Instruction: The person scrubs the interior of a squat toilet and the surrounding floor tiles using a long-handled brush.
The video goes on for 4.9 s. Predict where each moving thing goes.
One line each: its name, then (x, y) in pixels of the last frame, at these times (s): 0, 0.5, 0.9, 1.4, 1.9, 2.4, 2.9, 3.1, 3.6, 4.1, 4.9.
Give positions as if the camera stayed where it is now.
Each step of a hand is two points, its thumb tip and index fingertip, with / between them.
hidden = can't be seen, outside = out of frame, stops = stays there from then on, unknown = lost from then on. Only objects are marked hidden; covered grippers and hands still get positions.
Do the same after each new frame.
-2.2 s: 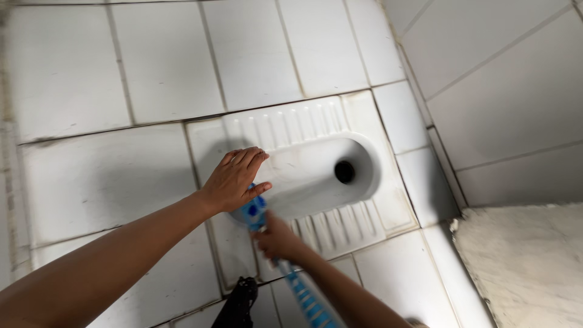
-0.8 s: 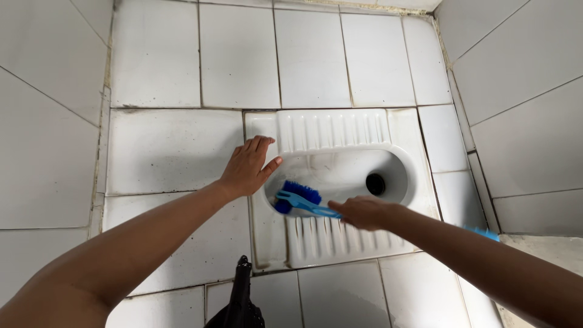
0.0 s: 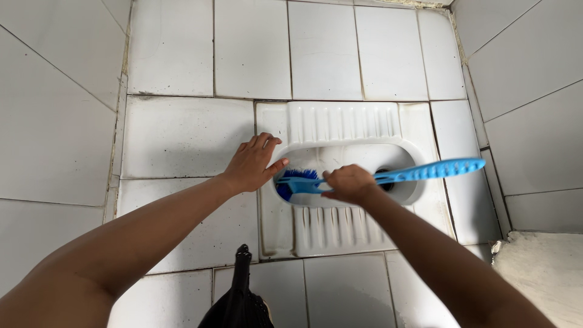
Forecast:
blue long-handled toilet brush: (317, 186) (331, 190) (374, 195) (345, 195) (376, 197) (428, 188) (414, 165) (421, 162) (369, 187) (388, 174) (377, 190)
left hand: (286, 160)/(278, 143) (293, 173)/(285, 151) (289, 175)/(283, 153) (298, 177)/(292, 154) (287, 180)/(282, 157) (279, 183)/(273, 161) (280, 178)/(273, 159) (280, 179)/(274, 160) (278, 184)/(271, 166) (286, 182)/(282, 166) (296, 187)/(291, 172)
right hand: (324, 198)/(334, 182) (340, 200)/(346, 185) (383, 203)/(392, 191) (354, 203)/(359, 190) (389, 203)/(392, 194) (441, 195)/(444, 186) (430, 180)/(421, 161) (451, 172)/(427, 156) (374, 200)/(382, 196) (382, 180)/(387, 185) (377, 186)/(377, 187)

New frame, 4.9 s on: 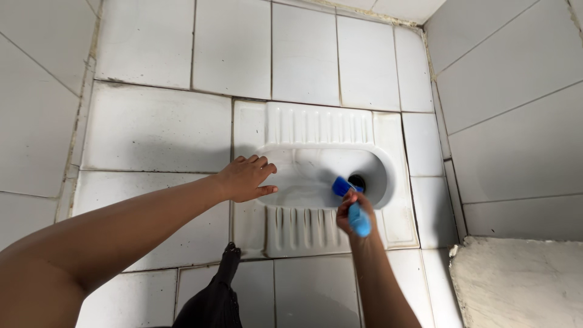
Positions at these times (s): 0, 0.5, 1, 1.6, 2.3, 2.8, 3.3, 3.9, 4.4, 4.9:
blue long-handled toilet brush: (353, 196) (366, 185) (382, 185) (367, 188) (377, 191) (300, 186) (302, 178) (331, 183) (364, 195) (315, 206)
left hand: (275, 189)/(270, 174) (266, 190)/(261, 175) (259, 195)/(255, 180) (281, 201)/(277, 187) (274, 196)/(270, 182) (241, 182)/(243, 183) (236, 177)/(237, 182) (232, 173)/(232, 181) (234, 177)/(233, 182) (214, 191)/(215, 198)
right hand: (352, 192)/(353, 193) (368, 178)/(369, 178) (403, 179)/(388, 176) (387, 189)/(378, 188) (398, 181)/(393, 179) (298, 180)/(287, 195) (279, 200)/(281, 201) (316, 200)/(319, 200) (392, 201)/(369, 192) (334, 223)/(327, 203)

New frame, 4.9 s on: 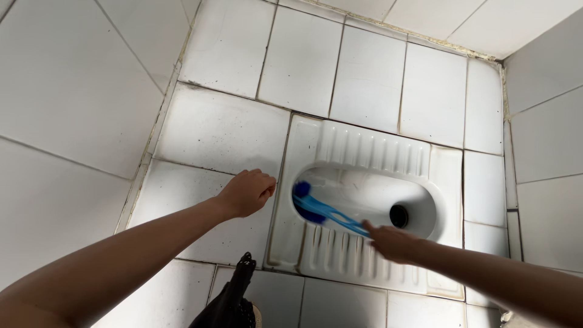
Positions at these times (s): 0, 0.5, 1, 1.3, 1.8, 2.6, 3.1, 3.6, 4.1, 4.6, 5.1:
blue long-handled toilet brush: (353, 226) (400, 222) (388, 213) (389, 217) (348, 195) (341, 210) (409, 223) (377, 221) (354, 212) (329, 210) (408, 221)
left hand: (265, 190)/(265, 197) (271, 190)/(270, 195) (272, 190)/(272, 195) (279, 185)/(280, 191) (273, 196)/(273, 202) (276, 193)/(277, 200) (277, 192)/(276, 200) (277, 192)/(277, 199) (281, 193)/(280, 199) (289, 198)/(289, 203) (280, 194)/(279, 199)
right hand: (371, 247)/(366, 225) (420, 234)/(410, 217) (410, 230)/(401, 212) (411, 232)/(406, 216) (363, 203)/(357, 192) (366, 217)/(358, 206) (436, 228)/(422, 222) (405, 232)/(396, 220) (384, 228)/(374, 212) (350, 221)/(344, 206) (417, 225)/(427, 217)

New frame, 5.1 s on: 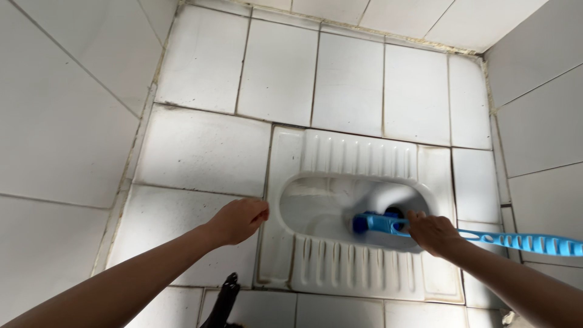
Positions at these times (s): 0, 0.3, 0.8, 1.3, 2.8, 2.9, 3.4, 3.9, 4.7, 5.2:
blue long-handled toilet brush: (401, 227) (401, 223) (342, 193) (370, 218) (350, 206) (371, 210) (440, 167) (336, 174) (318, 147) (301, 165)
left hand: (260, 216)/(259, 221) (258, 217)/(257, 221) (277, 230)/(293, 209) (268, 232)/(282, 212) (248, 247)/(259, 225) (247, 245)/(257, 223) (250, 228)/(258, 208) (251, 229)/(258, 206) (251, 227)/(262, 205) (253, 225)/(262, 202)
right hand: (410, 231)/(420, 221) (417, 230)/(414, 220) (362, 202)/(358, 185) (376, 228)/(373, 202) (349, 215)/(365, 224) (370, 217)/(387, 226) (434, 185)/(450, 178) (339, 188)/(350, 173) (326, 165)/(338, 143) (308, 174)/(321, 149)

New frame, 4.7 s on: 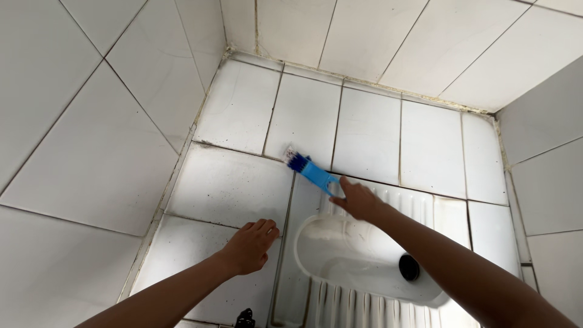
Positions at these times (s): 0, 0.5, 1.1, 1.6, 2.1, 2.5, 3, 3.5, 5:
blue long-handled toilet brush: (332, 186) (314, 201) (418, 218) (429, 232) (420, 254) (428, 246) (437, 252) (442, 226) (386, 234)
left hand: (263, 254)/(275, 234) (265, 252)/(275, 232) (268, 248)/(278, 227) (278, 248)/(290, 227) (288, 246)/(298, 223) (295, 242)/(307, 219) (333, 231)/(350, 213) (362, 234)/(363, 209) (343, 237)/(332, 211)
right hand: (338, 203)/(350, 184) (320, 209)/(334, 188) (399, 230)/(414, 228) (415, 241)/(431, 247) (412, 251)/(430, 253) (418, 249)/(432, 254) (424, 258)/(434, 254) (433, 236)/(442, 221) (384, 245)/(393, 225)

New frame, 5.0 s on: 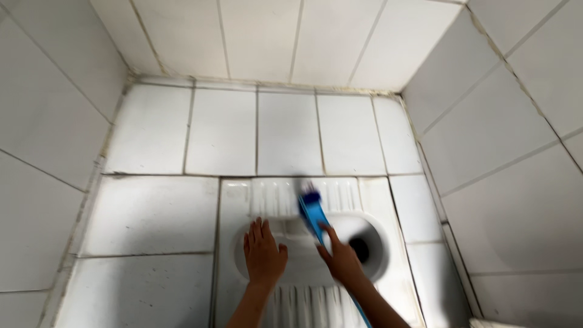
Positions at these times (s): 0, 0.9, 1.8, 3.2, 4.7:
blue long-handled toilet brush: (321, 229) (295, 254) (283, 249) outside outside
left hand: (279, 243)/(263, 219) (246, 245)/(229, 224) (225, 239)/(206, 226) (350, 280)/(348, 254) outside
right hand: (320, 241)/(326, 218) (295, 269)/(293, 233) (289, 267)/(282, 233) outside outside

